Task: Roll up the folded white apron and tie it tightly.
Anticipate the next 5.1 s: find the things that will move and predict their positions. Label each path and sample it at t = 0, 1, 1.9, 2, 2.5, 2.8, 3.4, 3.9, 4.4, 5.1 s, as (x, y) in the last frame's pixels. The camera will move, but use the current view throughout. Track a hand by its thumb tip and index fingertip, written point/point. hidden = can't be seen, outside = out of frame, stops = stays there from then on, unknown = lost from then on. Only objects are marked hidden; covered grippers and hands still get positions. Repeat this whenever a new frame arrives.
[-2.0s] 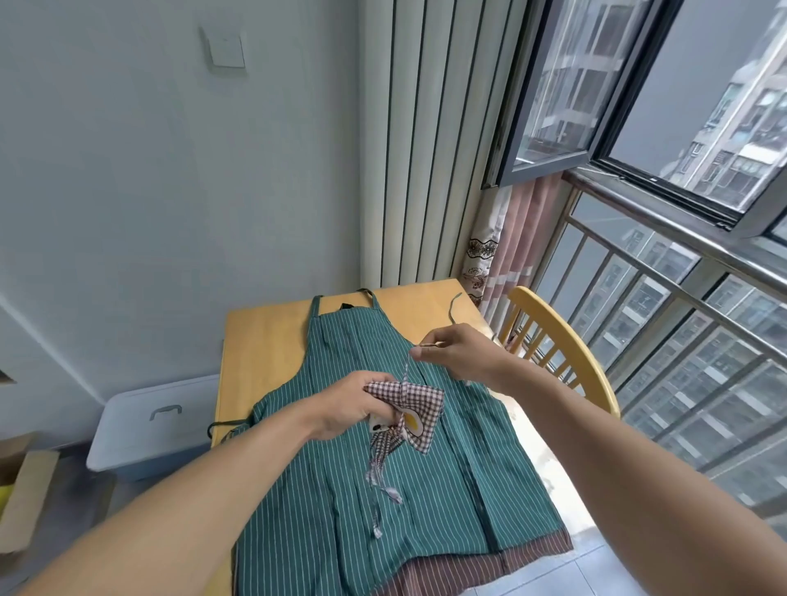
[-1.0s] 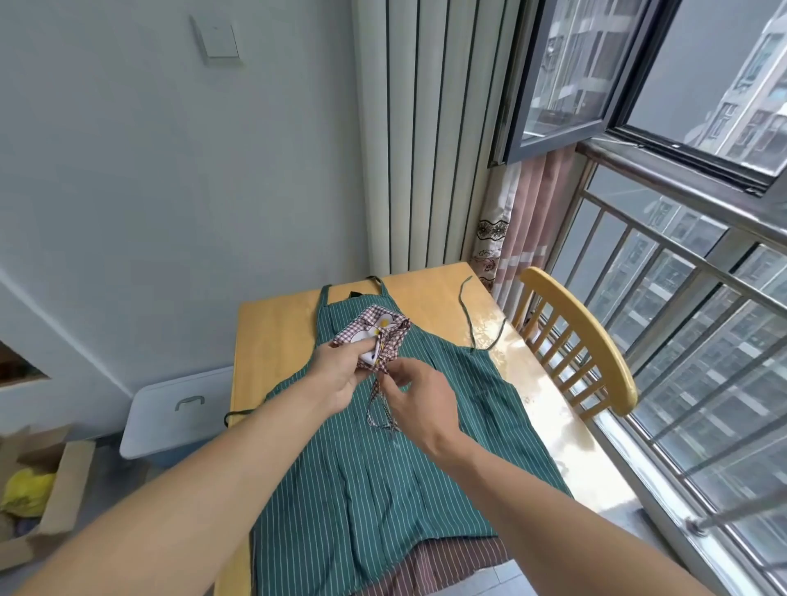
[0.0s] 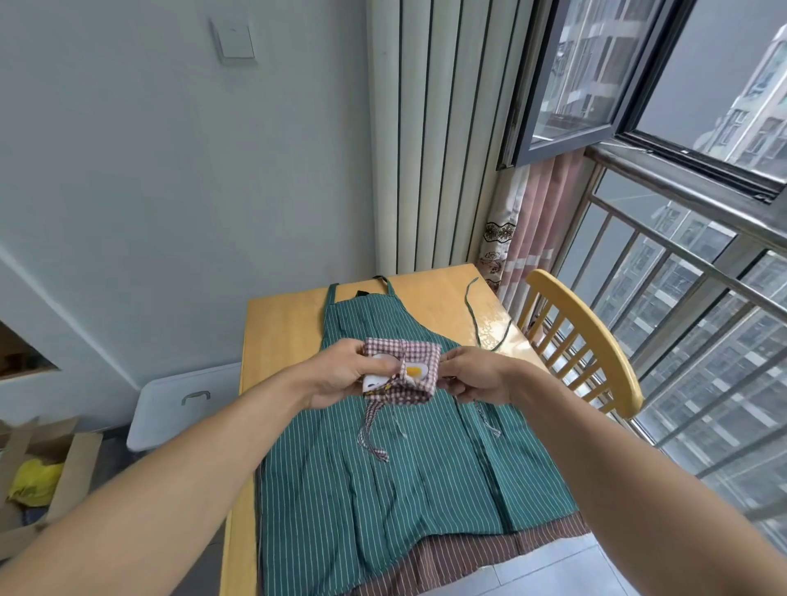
red-and-white checkered apron bundle: (401, 370) (390, 333) (400, 392) (403, 407) (395, 413) (381, 366) (387, 365) (394, 359) (381, 373) (365, 384)
left hand: (398, 368)/(399, 370) (391, 338)/(392, 337) (394, 401)/(402, 397) (396, 416)/(405, 410) (390, 424)/(385, 412) (384, 375)/(381, 374) (393, 362)/(388, 367) (391, 357)/(396, 360) (388, 377)/(376, 352) (371, 386)/(364, 373)
right hand: (429, 374)/(439, 385) (402, 333)/(408, 356) (424, 399)/(429, 410) (422, 392)/(426, 404) (394, 377)/(398, 384) (395, 365)/(399, 381) (390, 390)/(401, 397) (394, 392)/(388, 386) (403, 386)/(413, 390) (374, 385)/(390, 391)

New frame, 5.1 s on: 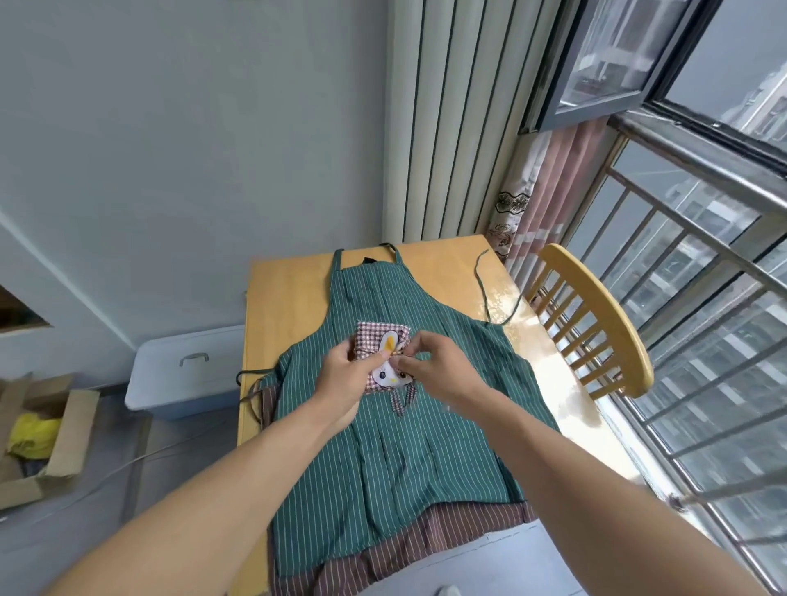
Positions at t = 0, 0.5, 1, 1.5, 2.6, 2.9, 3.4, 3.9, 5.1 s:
red-and-white checkered apron bundle: (382, 355) (357, 375) (348, 432) (350, 429) (352, 428) (344, 432) (344, 434) (343, 432) (358, 432)
left hand: (388, 357)/(380, 344) (361, 380)/(351, 359) (346, 435)/(346, 418) (352, 419)/(349, 425) (356, 414)/(348, 432) (340, 404)/(353, 417) (335, 405)/(350, 414) (338, 416)/(334, 440) (317, 429)/(318, 434)
right hand: (393, 357)/(409, 364) (366, 378)/(380, 377) (379, 426)/(380, 434) (360, 416)/(371, 415) (362, 423)/(367, 413) (368, 422)/(371, 422) (349, 431)/(347, 429) (353, 427)/(353, 427) (393, 423)/(398, 430)

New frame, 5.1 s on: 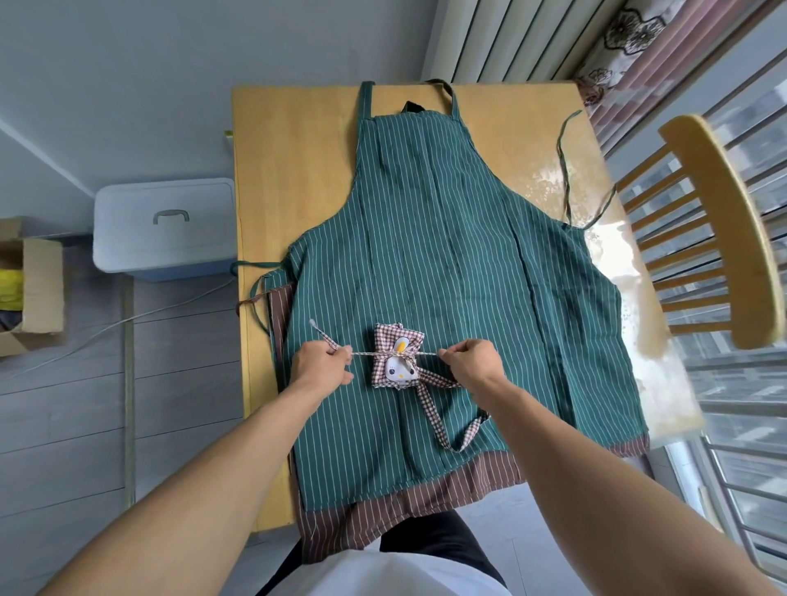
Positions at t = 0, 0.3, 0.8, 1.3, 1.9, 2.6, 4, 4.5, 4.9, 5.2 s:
left hand: (345, 348)/(347, 355) (385, 330)/(390, 332) (410, 360)/(420, 364) (404, 340)/(402, 369) (386, 337)/(405, 356) (402, 344)/(403, 354) (385, 363)/(386, 349) (378, 364)/(377, 349) (392, 368)/(387, 363) (383, 361)/(385, 357)
right hand: (441, 350)/(446, 358) (431, 360)/(441, 367) (412, 352)/(416, 350) (412, 352)/(412, 337) (403, 353)/(405, 339) (399, 360)/(397, 343) (403, 349)/(393, 344) (396, 358)/(395, 360) (400, 356)/(393, 340) (395, 362)/(398, 362)

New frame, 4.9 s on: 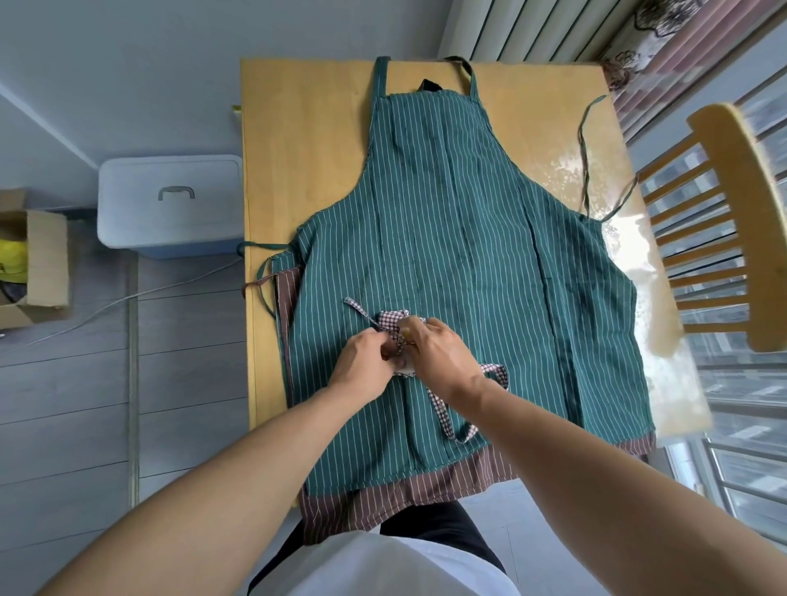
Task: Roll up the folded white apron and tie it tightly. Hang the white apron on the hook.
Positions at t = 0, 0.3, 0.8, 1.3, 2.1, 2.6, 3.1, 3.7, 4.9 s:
red-and-white checkered apron bundle: (397, 343) (400, 342) (398, 342) (400, 345) (402, 348) (397, 338) (421, 330) (579, 448) hidden
left hand: (399, 356)/(394, 352) (390, 350)/(392, 346) (392, 349)/(402, 355) (367, 336)/(370, 345) (379, 349)/(374, 349) (408, 329)/(395, 337) (425, 327)/(419, 323) (646, 516)/(641, 518) unknown
right hand: (408, 345)/(401, 329) (402, 351)/(405, 351) (405, 346)/(402, 350) (439, 337)/(434, 350) (448, 342)/(434, 341) (406, 351)/(420, 348) (440, 372)/(430, 357) outside unknown

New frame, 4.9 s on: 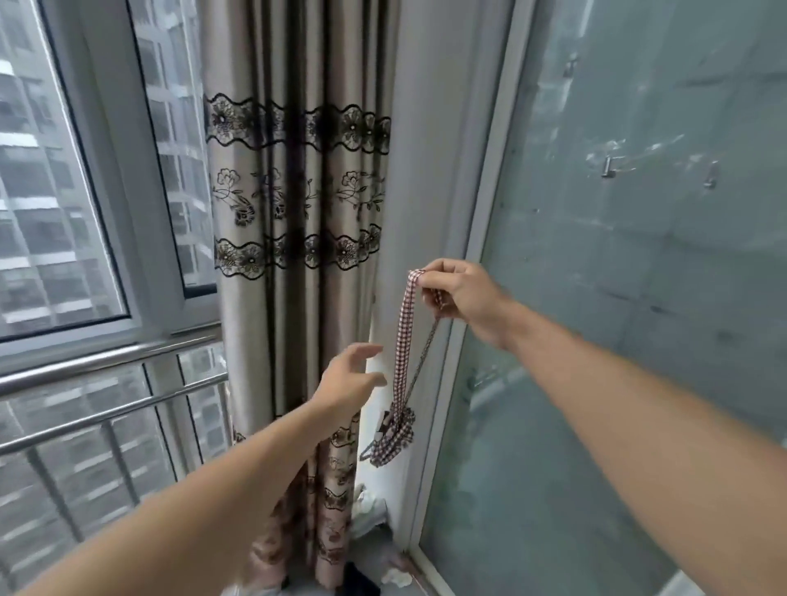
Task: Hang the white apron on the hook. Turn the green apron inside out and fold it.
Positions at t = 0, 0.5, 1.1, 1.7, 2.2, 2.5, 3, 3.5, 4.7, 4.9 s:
red-and-white checkered apron bundle: (392, 436) (532, 343) (580, 243) (578, 281) (545, 297) (552, 299) hidden hidden hidden hidden
left hand: (387, 379)/(386, 350) (545, 242)/(536, 249) (600, 111)/(591, 117) (600, 164)/(590, 168) (597, 193)/(587, 194) (547, 205)/(538, 204) (277, 341)/(266, 338) unknown
right hand: (416, 282)/(420, 284) (545, 177)/(549, 181) (617, 95)/(625, 87) (628, 134)/(630, 135) (619, 159)/(622, 160) (588, 128)/(573, 131) (258, 273)/(248, 276) unknown

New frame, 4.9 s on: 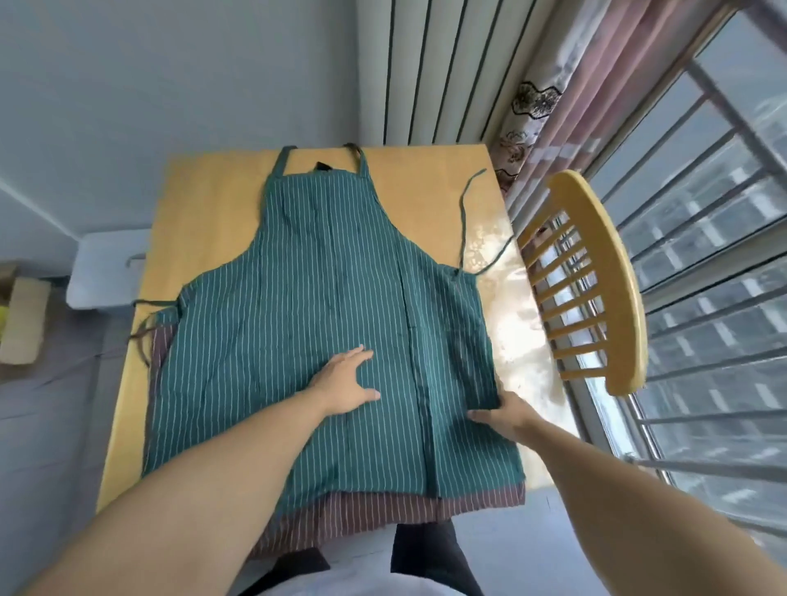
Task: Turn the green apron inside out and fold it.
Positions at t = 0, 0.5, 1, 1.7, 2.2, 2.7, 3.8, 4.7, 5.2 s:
green striped apron: (330, 340) (256, 367) (238, 371) (251, 368) (256, 346) (262, 333) (208, 331) (204, 352) (209, 384)
left hand: (380, 396)/(370, 347) (347, 472)/(339, 432) (360, 454)/(359, 424) (175, 428)/(196, 424) (175, 335)/(163, 300) (196, 282)/(184, 280) (135, 275)/(144, 282) (215, 488)/(235, 467) (189, 510)/(262, 472)
right hand: (461, 413)/(477, 396) (515, 423)/(518, 440) (473, 364)/(454, 360) (159, 521)/(181, 468) (323, 360)/(319, 351) (311, 317)/(310, 300) (286, 364)/(317, 330) (287, 490)/(317, 505) (325, 494)/(327, 501)

